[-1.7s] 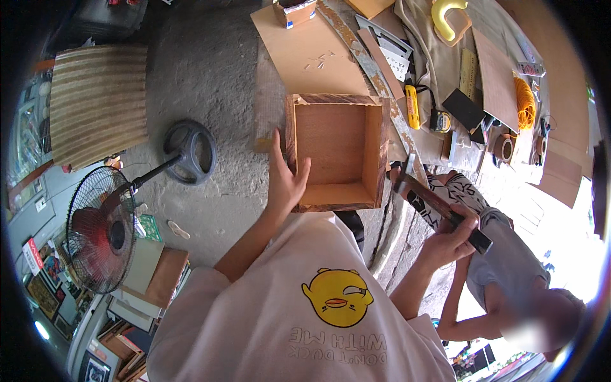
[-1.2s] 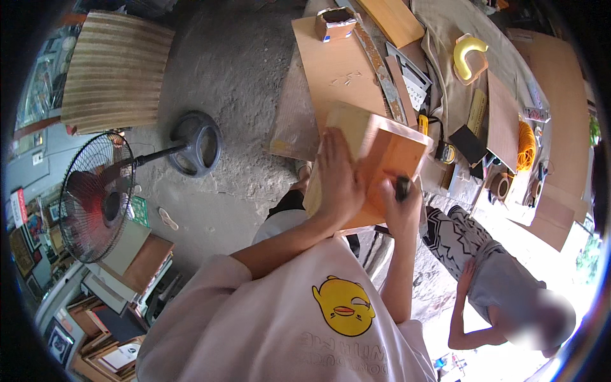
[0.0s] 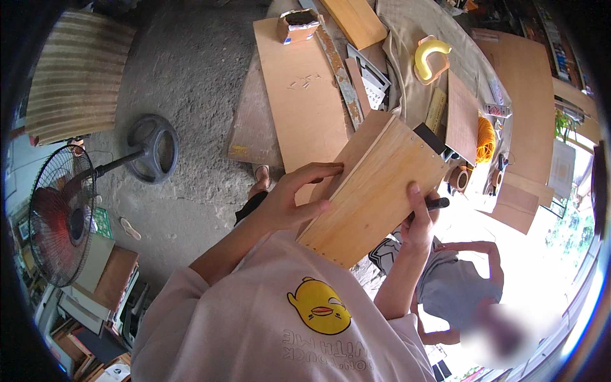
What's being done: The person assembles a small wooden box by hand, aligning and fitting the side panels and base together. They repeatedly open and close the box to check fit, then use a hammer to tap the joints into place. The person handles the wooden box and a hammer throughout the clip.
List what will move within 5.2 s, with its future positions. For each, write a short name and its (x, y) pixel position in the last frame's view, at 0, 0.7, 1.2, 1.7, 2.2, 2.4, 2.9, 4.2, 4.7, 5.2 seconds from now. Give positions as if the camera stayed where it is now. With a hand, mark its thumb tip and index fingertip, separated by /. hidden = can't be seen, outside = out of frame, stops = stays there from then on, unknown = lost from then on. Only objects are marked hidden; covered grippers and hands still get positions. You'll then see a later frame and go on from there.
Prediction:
open wooden box with dark trim: (372, 188) (371, 174) (331, 162) (310, 154) (304, 152) (296, 149) (250, 124) (260, 135) stops
hammer with black grip: (430, 206) (439, 201) (394, 174) (369, 158) (366, 162) (358, 165) (330, 168) (335, 161) stops
left hand: (328, 201)/(338, 168) (323, 156)/(314, 143) (289, 152)/(268, 139) (270, 150)/(254, 142) (253, 143)/(253, 137) (241, 137)/(245, 135) (222, 130)/(240, 129) stops
right hand: (414, 186)/(409, 176) (433, 184)/(426, 176) (390, 157)/(377, 164) (366, 142)/(355, 154) (359, 145)/(353, 150) (344, 153)/(348, 142) (321, 163)/(324, 163) (292, 168)/(291, 149) stops

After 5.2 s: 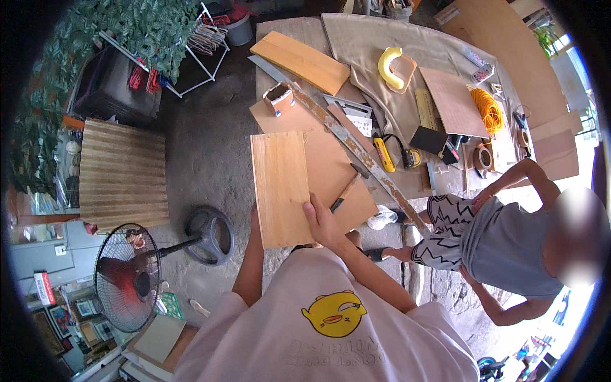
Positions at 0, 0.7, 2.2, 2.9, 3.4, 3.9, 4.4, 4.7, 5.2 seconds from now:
open wooden box with dark trim: (283, 189) (289, 189) (274, 194) (279, 197) (283, 183) (385, 147) (460, 106) (475, 95) (475, 105)
left hand: (260, 199)/(270, 193) (262, 199)/(272, 198) (263, 208)/(277, 196) (269, 206)/(277, 187) (271, 199)/(280, 183) (352, 151)/(370, 138) (475, 103)/(488, 100) (498, 96)/(508, 95) (474, 92)/(512, 126)
right hand: (306, 202)/(304, 193) (309, 202)/(308, 193) (259, 231)/(267, 208) (279, 219)/(287, 179) (286, 249)/(292, 205) (344, 208)/(347, 149) (390, 270)/(393, 265) (392, 261)/(391, 258) (392, 256)/(391, 256)

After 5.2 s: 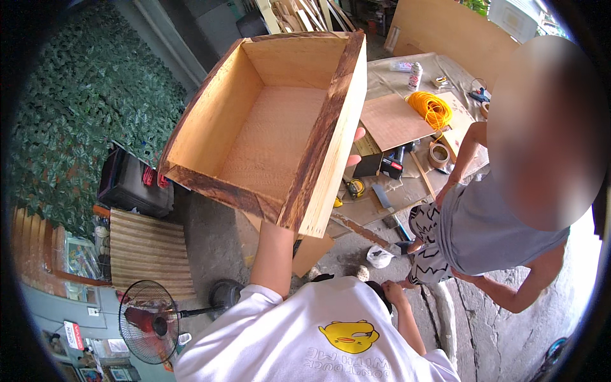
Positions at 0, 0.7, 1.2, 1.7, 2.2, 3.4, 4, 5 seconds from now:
open wooden box with dark trim: (272, 129) (268, 139) (272, 147) (285, 183) (280, 211) (299, 228) (283, 221) (283, 235)
left hand: (272, 121)/(334, 114) (264, 133)/(319, 120) (251, 160)/(294, 145) (252, 198)/(281, 180) (265, 226)/(292, 214) (245, 229)/(259, 229) (230, 242)/(238, 242) (220, 247)/(240, 240)
right hand: (382, 284)/(383, 285) (383, 287)/(384, 289) (385, 289)/(388, 288) (340, 262)/(350, 244) (287, 255)/(294, 237) (308, 217)/(300, 217) (309, 207)/(301, 208) (314, 237)/(303, 248)

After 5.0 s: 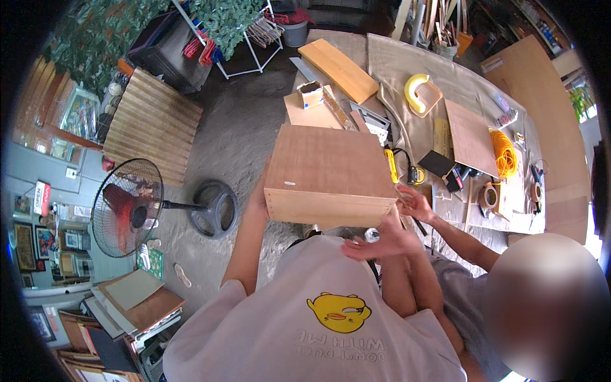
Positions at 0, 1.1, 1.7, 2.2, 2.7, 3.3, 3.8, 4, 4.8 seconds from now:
open wooden box with dark trim: (329, 177) (331, 199) (331, 195) (330, 185) (321, 175) (318, 166) (320, 170) (313, 173) (300, 170)
left hand: (266, 158)/(288, 160) (288, 178)/(300, 180) (282, 167)/(303, 173) (323, 163)/(320, 143) (350, 178)/(353, 152) (273, 182)/(272, 181) (273, 184)/(280, 184) (266, 187)/(274, 183) (264, 197)/(276, 181)
right hand: (368, 202)/(351, 206) (365, 224)/(348, 221) (376, 198)/(362, 197) (363, 185)/(362, 190) (367, 252)/(362, 252) (374, 271)/(365, 272) (427, 202)/(419, 200) (464, 186)/(458, 187) (479, 153)/(478, 150)

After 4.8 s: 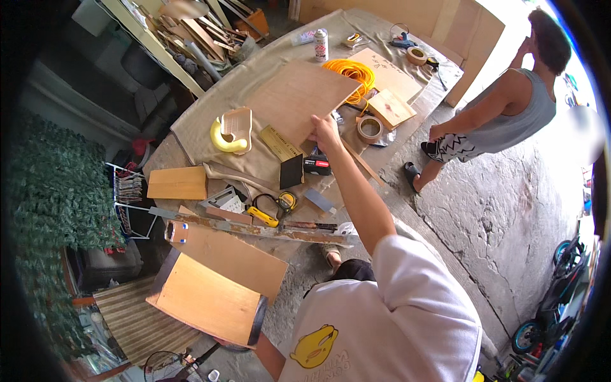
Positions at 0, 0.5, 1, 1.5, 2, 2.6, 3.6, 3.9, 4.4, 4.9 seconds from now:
open wooden box with dark trim: (208, 298) (297, 243) (462, 262) (495, 293) (522, 266) (514, 215) (479, 245) (472, 247) (485, 251) (484, 252)
square plywood panel: (301, 100) (400, 207) (483, 303) (466, 324) (480, 298) (487, 285) (441, 307) (434, 313) (431, 287) (433, 288)
left hand: (210, 332)/(209, 313) (249, 299)/(262, 273) (438, 292)/(440, 272) (494, 315)/(467, 303) (510, 277)/(503, 267) (478, 241)/(480, 238) (428, 283)/(444, 275) (422, 299)/(433, 283) (438, 303)/(440, 282) (433, 301)/(438, 282)
right hand: (310, 117)/(309, 114) (429, 246)/(424, 231) (475, 316)/(474, 302) (491, 335)/(493, 325) (524, 310)/(522, 300) (542, 274)/(534, 269) (518, 265)/(512, 259) (543, 264)/(533, 257) (481, 329)/(498, 320) (485, 324)/(490, 319)

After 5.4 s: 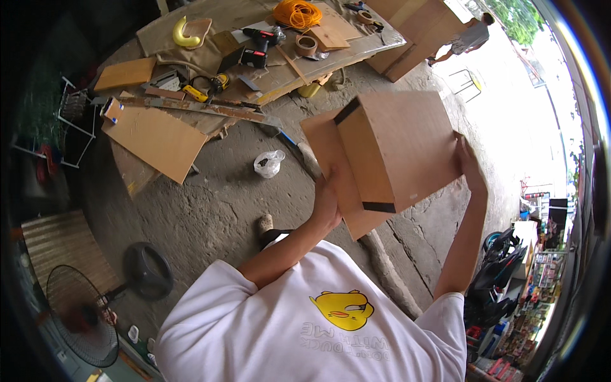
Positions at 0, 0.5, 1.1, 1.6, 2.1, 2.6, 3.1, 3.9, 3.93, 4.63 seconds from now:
open wooden box with dark trim: (399, 151) (386, 178) (380, 195) (380, 193) (389, 174) (420, 146) (431, 142) (397, 35) (396, 33) (346, 21)
square plywood panel: (342, 172) (323, 159) (356, 126) (381, 128) (408, 115) (397, 82) (356, 15) outside stops
left hand: (334, 165)/(344, 159) (330, 170)/(341, 168) (322, 172)/(333, 175) (333, 162)/(337, 163) (353, 152)/(356, 151) (355, 91)/(352, 93) (335, 27)/(335, 28) (367, 26)/(369, 35) (369, 25)/(368, 33) (336, 28)/(324, 32)
right hand: (457, 139)/(456, 132) (431, 174)/(436, 164) (433, 228)/(420, 221) (410, 242)/(403, 230) (427, 201)/(414, 194) (453, 172)/(439, 165) (434, 146)/(436, 150) (414, 58)/(418, 54) (414, 56)/(416, 51) (374, 40)/(372, 34)

